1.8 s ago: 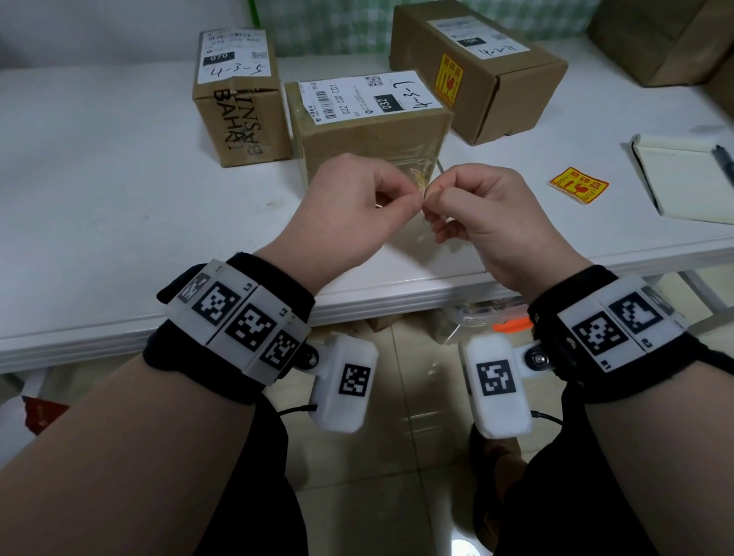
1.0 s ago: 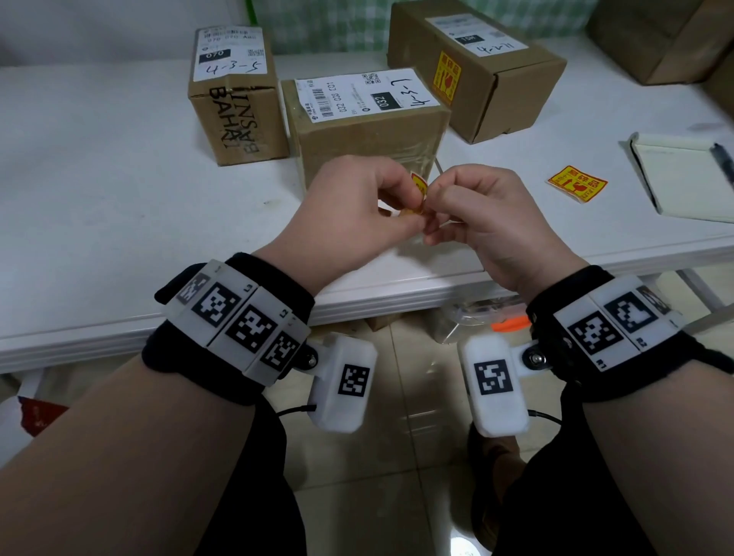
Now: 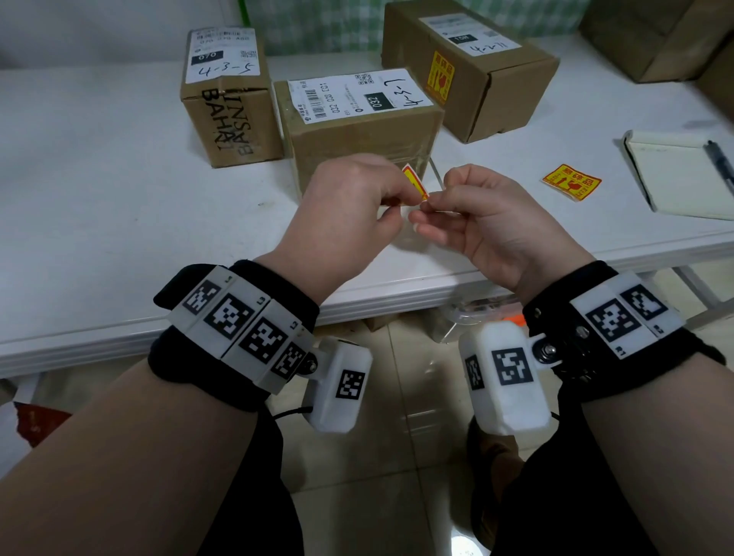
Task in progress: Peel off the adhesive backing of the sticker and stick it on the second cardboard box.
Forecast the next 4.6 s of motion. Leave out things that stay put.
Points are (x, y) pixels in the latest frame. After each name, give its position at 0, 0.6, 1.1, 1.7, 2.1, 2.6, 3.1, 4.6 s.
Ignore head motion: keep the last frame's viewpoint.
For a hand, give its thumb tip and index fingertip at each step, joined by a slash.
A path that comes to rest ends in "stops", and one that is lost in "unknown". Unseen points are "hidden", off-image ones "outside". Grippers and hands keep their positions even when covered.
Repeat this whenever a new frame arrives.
yellow and red fragile sticker: (415, 183) (418, 186) (422, 197) (411, 210) (413, 209) (414, 215) (418, 215) (420, 200)
white sticker backing paper: hidden hidden hidden hidden hidden hidden (426, 198) (425, 183)
left hand: (394, 206)/(418, 197) (393, 208)/(420, 201) (417, 206)/(427, 205) (412, 209)/(416, 217) (415, 200)/(417, 207) (412, 213)/(415, 225) (409, 204)/(419, 213) (419, 152)/(421, 203)
right hand: (422, 201)/(449, 191) (425, 202)/(456, 187) (425, 210)/(456, 187) (420, 216)/(439, 195) (421, 212)/(449, 186) (415, 212)/(438, 190) (428, 199)/(448, 179) (420, 182)/(427, 204)

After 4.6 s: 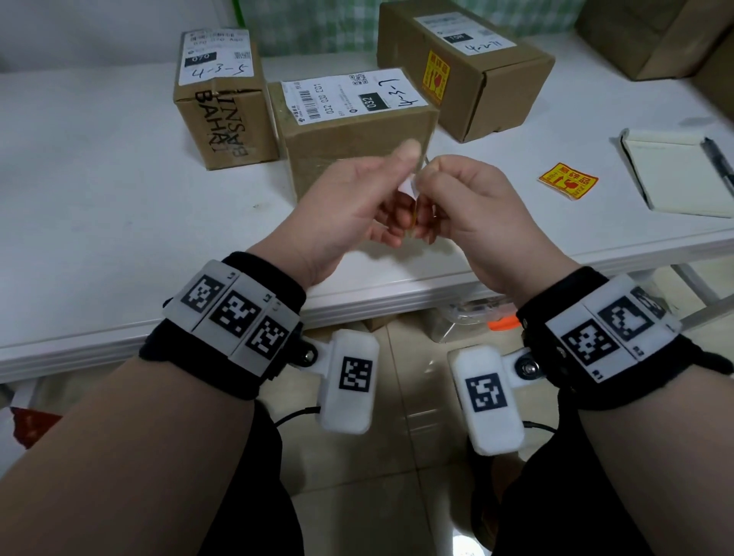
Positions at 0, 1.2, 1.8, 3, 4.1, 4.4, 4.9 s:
yellow and red fragile sticker: (415, 201) (419, 197) (410, 199) (408, 192) (407, 192) (404, 190) (405, 213)
white sticker backing paper: (420, 183) (424, 186) (419, 196) (428, 191) (433, 190) (435, 188) (442, 204)
left hand: (414, 152)/(416, 204) (405, 177)/(420, 194) (376, 181)/(417, 197) (398, 176)/(397, 191) (403, 162)/(430, 176) (401, 169)/(408, 182) (395, 187)/(418, 188)
right hand: (415, 183)/(423, 205) (423, 160)/(427, 191) (420, 182)/(432, 209) (426, 165)/(419, 192) (431, 157)/(420, 183) (434, 154)/(431, 178) (416, 185)/(432, 206)

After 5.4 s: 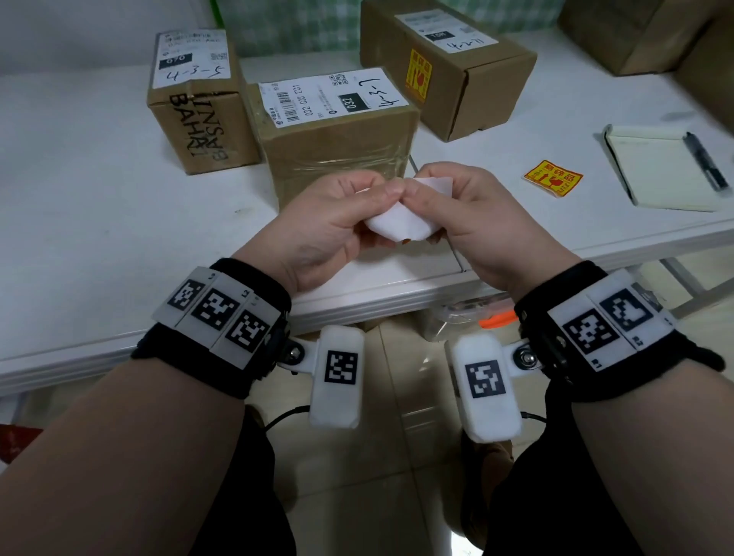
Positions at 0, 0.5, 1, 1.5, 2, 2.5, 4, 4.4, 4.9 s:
yellow and red fragile sticker: (392, 220) (381, 193) (376, 178) (398, 186) (420, 207) (395, 218) (377, 170) (402, 164) (403, 137)
white sticker backing paper: (427, 206) (429, 187) (457, 171) (517, 173) stops
left hand: (402, 189)/(394, 208) (379, 164)/(396, 175) (363, 150)/(375, 162) (404, 174)/(401, 183) (429, 224)/(424, 185) (407, 252)/(417, 189) (369, 198)/(365, 188) (321, 154)/(316, 135) (321, 162)/(266, 99)
right hand: (394, 187)/(413, 209) (417, 155)/(416, 173) (463, 137)/(459, 157) (510, 190)/(499, 150) (483, 149)/(474, 150) (413, 227)/(417, 214) (379, 211)/(391, 149) (409, 158)/(410, 167) (412, 129)/(410, 138)

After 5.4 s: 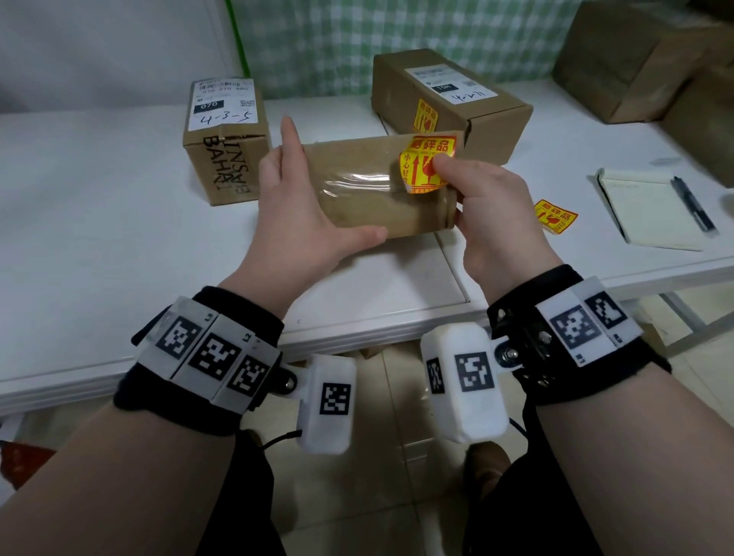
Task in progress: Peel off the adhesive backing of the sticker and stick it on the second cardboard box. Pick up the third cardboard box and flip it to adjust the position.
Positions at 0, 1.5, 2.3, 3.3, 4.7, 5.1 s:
yellow and red fragile sticker: (427, 164) (383, 189) (379, 187) (378, 202) (383, 118) (385, 130)
taped cardboard box marked 4-3-7: (378, 186) (371, 175) (370, 176) (369, 183) (380, 95) (377, 99)
INS BAHA cardboard box marked 4-3-5: (227, 139) (227, 139) (227, 139) (227, 139) (227, 139) (256, 140)
left hand: (388, 228)/(284, 116) (345, 236)/(326, 124) (349, 236)/(327, 126) (342, 249)/(334, 136) (362, 144)/(349, 58) (268, 99)/(247, 54)
right hand: (430, 159)/(427, 168) (379, 183)/(387, 197) (352, 207)/(415, 156) (378, 148)/(443, 106) (392, 138)/(394, 105) (359, 157)/(359, 132)

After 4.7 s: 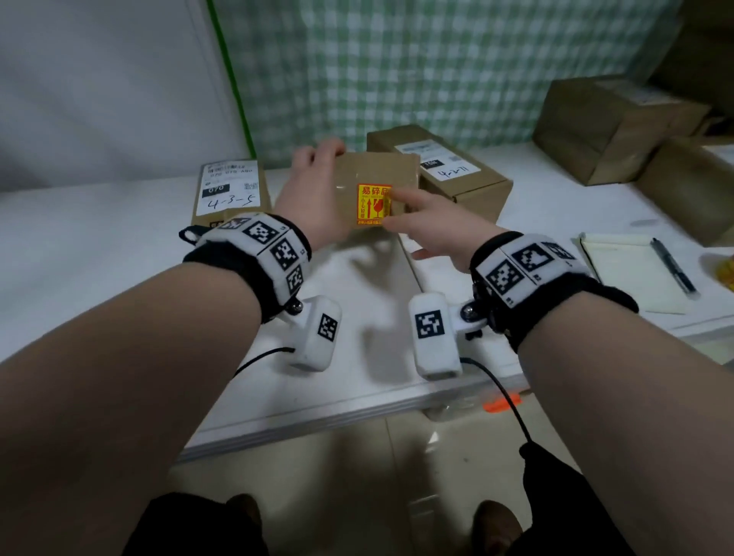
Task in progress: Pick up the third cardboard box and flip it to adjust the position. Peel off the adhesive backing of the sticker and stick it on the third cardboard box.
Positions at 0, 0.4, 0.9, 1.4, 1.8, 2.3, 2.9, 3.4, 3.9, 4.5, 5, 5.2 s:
yellow and red fragile sticker: (374, 204) (376, 215) (379, 227) hidden hidden hidden hidden hidden hidden hidden hidden hidden
INS BAHA cardboard box marked 4-3-5: (229, 197) (258, 212) (225, 204) (362, 189) (403, 201) (405, 244) (393, 258) (384, 269) (358, 274) (358, 280) (363, 287) (363, 287)
yellow and red fragile sticker: (524, 310) (524, 310) (524, 310) (524, 310) (524, 310) (524, 310) (524, 310) (524, 310) (524, 310) (509, 290) (474, 277) (431, 315)
white sticker backing paper: (495, 318) (495, 318) (495, 318) (495, 318) (495, 318) (495, 318) (495, 318) (510, 293) (488, 269) (471, 289) hidden hidden
left hand: (356, 223)/(343, 150) (270, 187)/(251, 149) (214, 193)/(164, 189) (324, 277)/(293, 165) (332, 289)/(336, 168) (341, 282)/(312, 193) (343, 245)/(328, 219) (357, 256)/(323, 219) (307, 246)/(290, 219) (320, 257)/(306, 229) (338, 259)/(349, 242) (388, 304)/(399, 283)
right hand: (382, 221)/(385, 188) (353, 237)/(353, 211) (391, 247)/(383, 240) (459, 157)/(448, 154) (500, 190)/(472, 181) (520, 212)/(468, 216) (526, 280)/(518, 265) (529, 275)/(518, 266) (491, 255)/(483, 249) (517, 291)/(495, 285) (473, 266)/(467, 249) (426, 291)/(432, 263)

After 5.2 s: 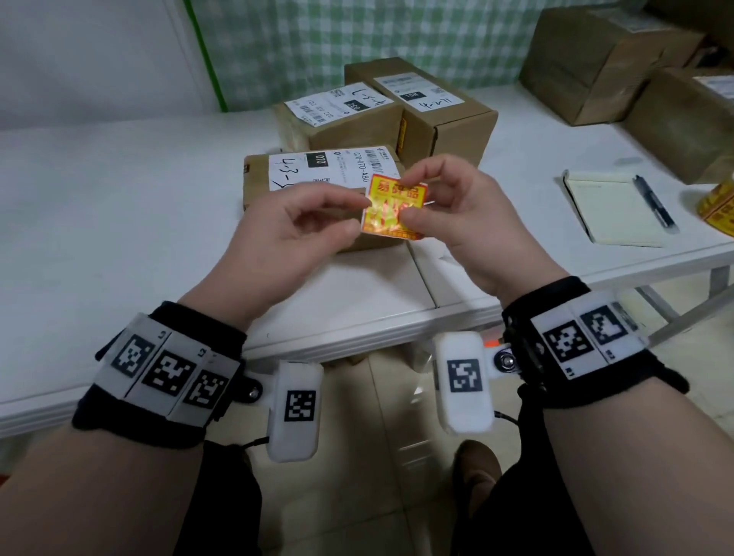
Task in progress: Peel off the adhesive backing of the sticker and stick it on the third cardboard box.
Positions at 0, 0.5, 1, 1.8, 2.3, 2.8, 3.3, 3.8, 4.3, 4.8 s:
yellow and red fragile sticker: (393, 207) (368, 230) (346, 196) (339, 194) (345, 195) (356, 206) (378, 226) (381, 238) (386, 235) (397, 233)
left hand: (359, 228)/(370, 203) (359, 241)/(371, 223) (339, 215)/(355, 191) (353, 223)/(358, 189) (364, 214)/(368, 201) (375, 228)/(382, 223) (376, 233)/(380, 242) (369, 232)/(376, 241) (382, 226)/(377, 245) (373, 228)/(375, 239)
right hand: (400, 218)/(406, 184) (372, 220)/(381, 183) (375, 210)/(374, 203) (362, 234)/(365, 239) (367, 223)/(368, 233) (373, 227)/(369, 233) (377, 236)/(379, 243) (374, 211)/(380, 240) (376, 221)/(383, 237) (389, 210)/(392, 232)

